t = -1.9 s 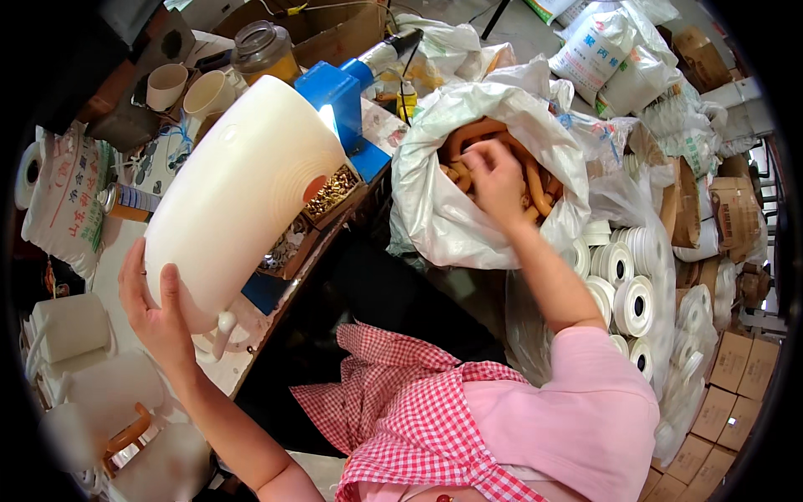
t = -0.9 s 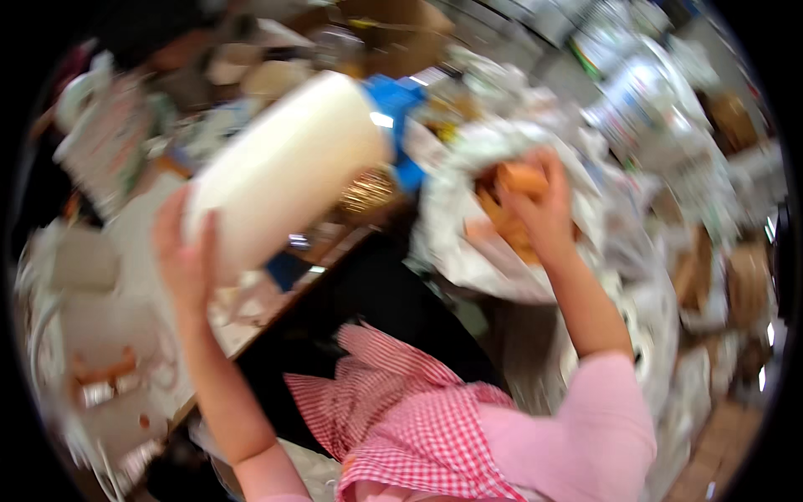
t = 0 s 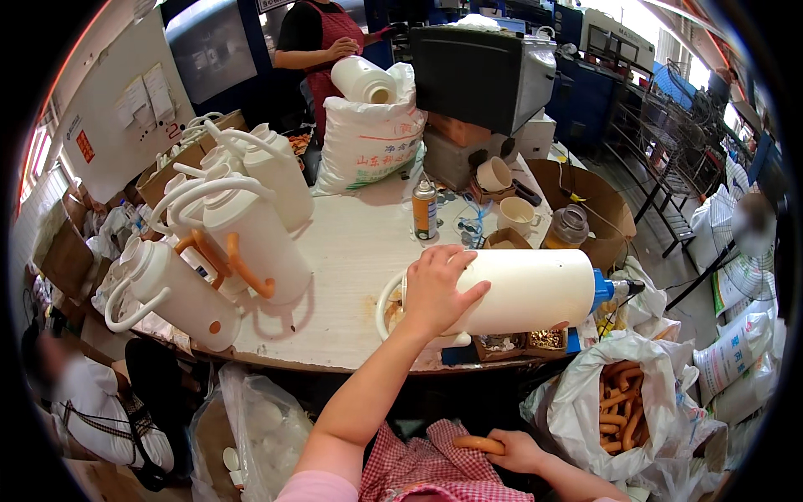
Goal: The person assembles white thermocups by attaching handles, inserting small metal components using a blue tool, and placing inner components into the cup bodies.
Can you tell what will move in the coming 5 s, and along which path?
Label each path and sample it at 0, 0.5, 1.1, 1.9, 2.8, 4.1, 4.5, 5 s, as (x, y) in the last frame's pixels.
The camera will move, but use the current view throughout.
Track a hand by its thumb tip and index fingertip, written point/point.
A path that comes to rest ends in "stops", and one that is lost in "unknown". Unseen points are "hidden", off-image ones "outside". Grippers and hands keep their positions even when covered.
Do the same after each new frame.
white thermos body: (504, 291) (513, 292) (498, 301) (494, 297) (485, 291) (525, 288) (399, 317) (378, 364)
orange plastic handle: (482, 444) (527, 409) (545, 271) (525, 270) hidden (521, 225) (350, 243) (327, 320)
left hand: (484, 285)/(472, 256) (489, 286)/(477, 255) (493, 284)/(475, 253) (492, 284)/(474, 257) (492, 290)/(475, 255) (501, 237)/(485, 228) (324, 255)/(317, 256) (300, 343)/(288, 335)
right hand: (488, 457)/(489, 443) (511, 406)/(513, 393) (482, 238)/(503, 249) (471, 246)/(493, 245) (470, 259)/(494, 256) (592, 271)/(589, 270) (548, 323)/(548, 324) (543, 327)/(546, 324)

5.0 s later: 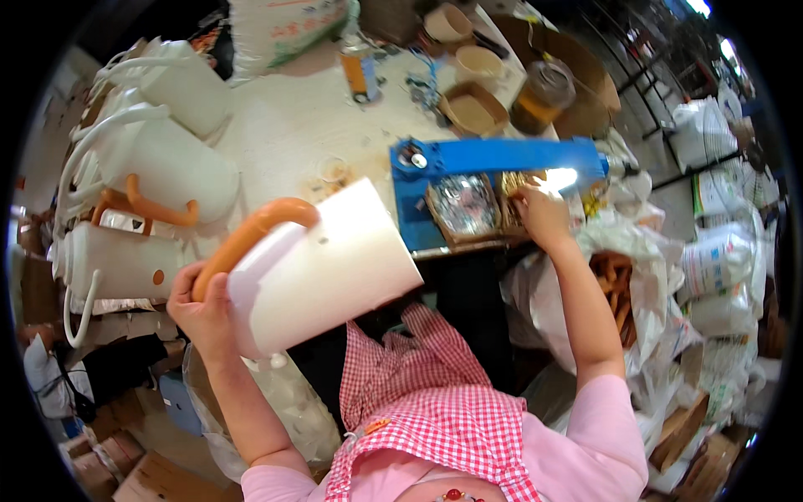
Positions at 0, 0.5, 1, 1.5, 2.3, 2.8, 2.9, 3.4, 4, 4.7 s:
white thermos body: (320, 270) (312, 287) (317, 284) (311, 284) (321, 276) (325, 274) (326, 273) (330, 272) (302, 289) (324, 275)
orange plastic handle: (248, 232) (281, 247) (287, 242) (274, 244) (261, 249) (259, 249) (260, 248) (254, 244) (263, 252) (266, 249)
left hand: (223, 272)/(209, 267) (267, 273)/(248, 265) (273, 269)/(254, 261) (259, 270)/(241, 262) (237, 280)/(221, 273) (232, 284)/(218, 275) (228, 283)/(216, 275) (222, 286)/(213, 274) (254, 278)/(234, 268) (238, 285)/(223, 278)
right hand: (518, 199)/(521, 195) (517, 204)/(515, 193) (512, 203)/(511, 197) (519, 201)/(520, 197) (424, 133)/(418, 129) (419, 132)/(416, 128) (418, 133)/(417, 130) (473, 202)/(473, 195) (471, 194)/(471, 191) (446, 143)/(443, 136)

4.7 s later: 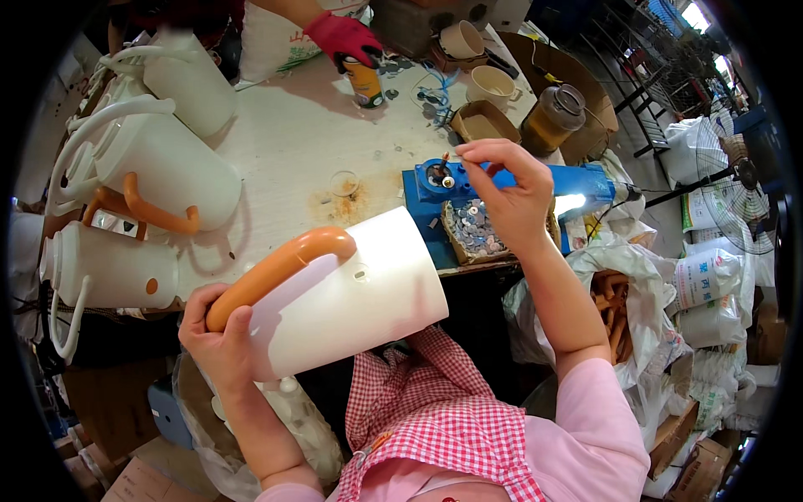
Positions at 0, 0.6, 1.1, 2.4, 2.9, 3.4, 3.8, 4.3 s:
white thermos body: (339, 295) (341, 291) (334, 252) (392, 201) stops
orange plastic handle: (276, 266) (273, 266) (256, 220) (394, 108) (387, 117) (390, 113) (394, 111) (434, 118)
left hand: (247, 303)/(228, 295) (245, 305)/(226, 296) (223, 258)/(196, 249) (407, 103)/(380, 111) (441, 133)/(410, 136) (438, 127)/(403, 128) (436, 125)/(406, 129) (449, 133)/(417, 138)
right hand: (470, 164)/(469, 157) (458, 161)/(459, 159) (423, 229)/(402, 215) (469, 155)/(454, 151) (457, 151)/(442, 143) (451, 150)/(438, 141) (452, 150)/(439, 140) (471, 156)/(455, 143)

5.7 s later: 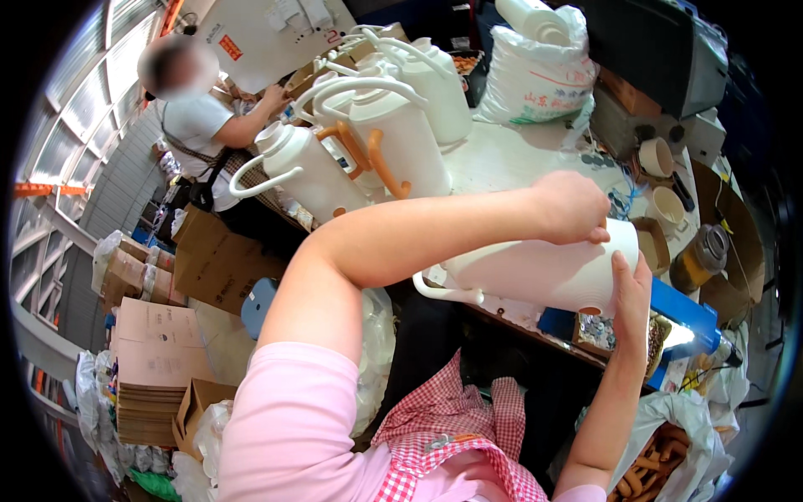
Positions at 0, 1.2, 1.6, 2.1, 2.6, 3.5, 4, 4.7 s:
white thermos body: (542, 266) (448, 302) (486, 372) (526, 417) (514, 399) (496, 372) (500, 400) (514, 398)
orange plastic handle: hidden (395, 277) (425, 343) (488, 406) (469, 388) (425, 362) (443, 397) (454, 416)
white round threaded base cap: hidden hidden hidden outside outside (584, 426) (584, 389) (594, 393)
left hand: (600, 239)/(582, 227) (411, 289)/(439, 267) (414, 353)/(437, 323) (481, 417)/(504, 392) (458, 398)/(478, 370) (422, 396)/(431, 367) (428, 416)/(444, 390) (433, 433)/(449, 412)
right hand: (616, 251)/(612, 239) outside outside outside outside (576, 448)/(599, 434) (557, 442)/(595, 392) (655, 392)/(632, 366)

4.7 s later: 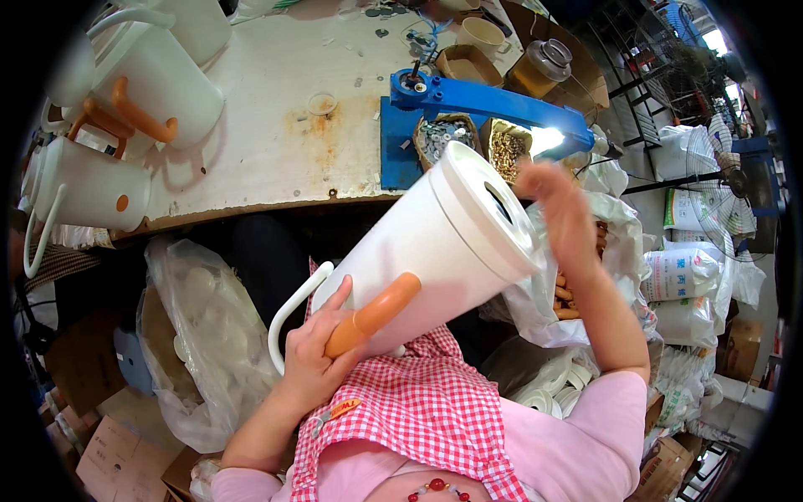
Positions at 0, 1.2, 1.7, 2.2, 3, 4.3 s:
white thermos body: (412, 257) (209, 217) (154, 132) (123, 157) stops
orange plastic handle: (370, 316) (287, 221) (170, 161) (122, 169) stops
translucent tea jar: (540, 69) (540, 69) (540, 69) (540, 69) (539, 75) (677, 331)
left hand: (360, 347)/(358, 314) (248, 280)/(203, 271) (198, 194)/(141, 192) (197, 222)/(164, 221) (265, 230)/(250, 219) (272, 231)/(260, 222)
right hand: (564, 182)/(518, 168) (324, 310)/(316, 281) (195, 203)/(189, 179) (286, 187)/(286, 139) (537, 78)/(561, 52) unknown

